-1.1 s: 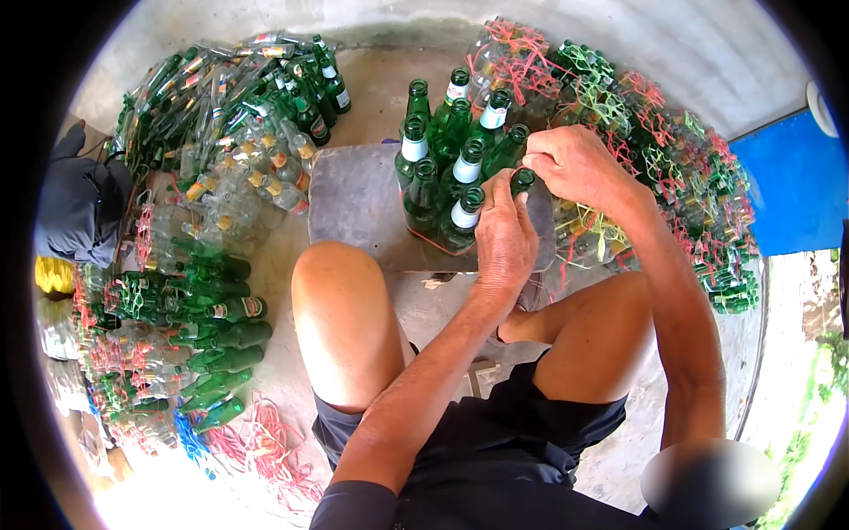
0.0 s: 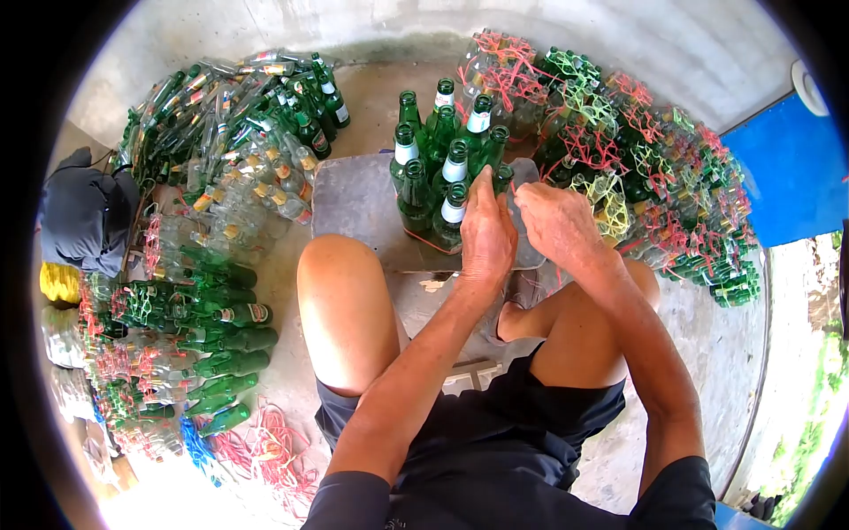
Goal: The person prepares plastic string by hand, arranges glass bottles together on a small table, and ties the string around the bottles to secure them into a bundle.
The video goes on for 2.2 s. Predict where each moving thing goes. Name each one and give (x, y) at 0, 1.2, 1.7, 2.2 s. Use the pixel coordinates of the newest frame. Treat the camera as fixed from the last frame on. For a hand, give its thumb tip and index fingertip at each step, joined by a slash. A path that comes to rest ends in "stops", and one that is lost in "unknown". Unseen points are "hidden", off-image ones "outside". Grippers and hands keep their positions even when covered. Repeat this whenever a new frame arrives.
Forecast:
red plastic string: (512, 191) (536, 204) (555, 187) (585, 172)
left hand: (499, 197)/(488, 170) (492, 220)/(494, 222) (470, 217)/(483, 227) (461, 216)/(475, 231)
right hand: (525, 205)/(533, 205) (594, 201)/(604, 202) (661, 166)/(670, 173) (714, 159)/(722, 174)

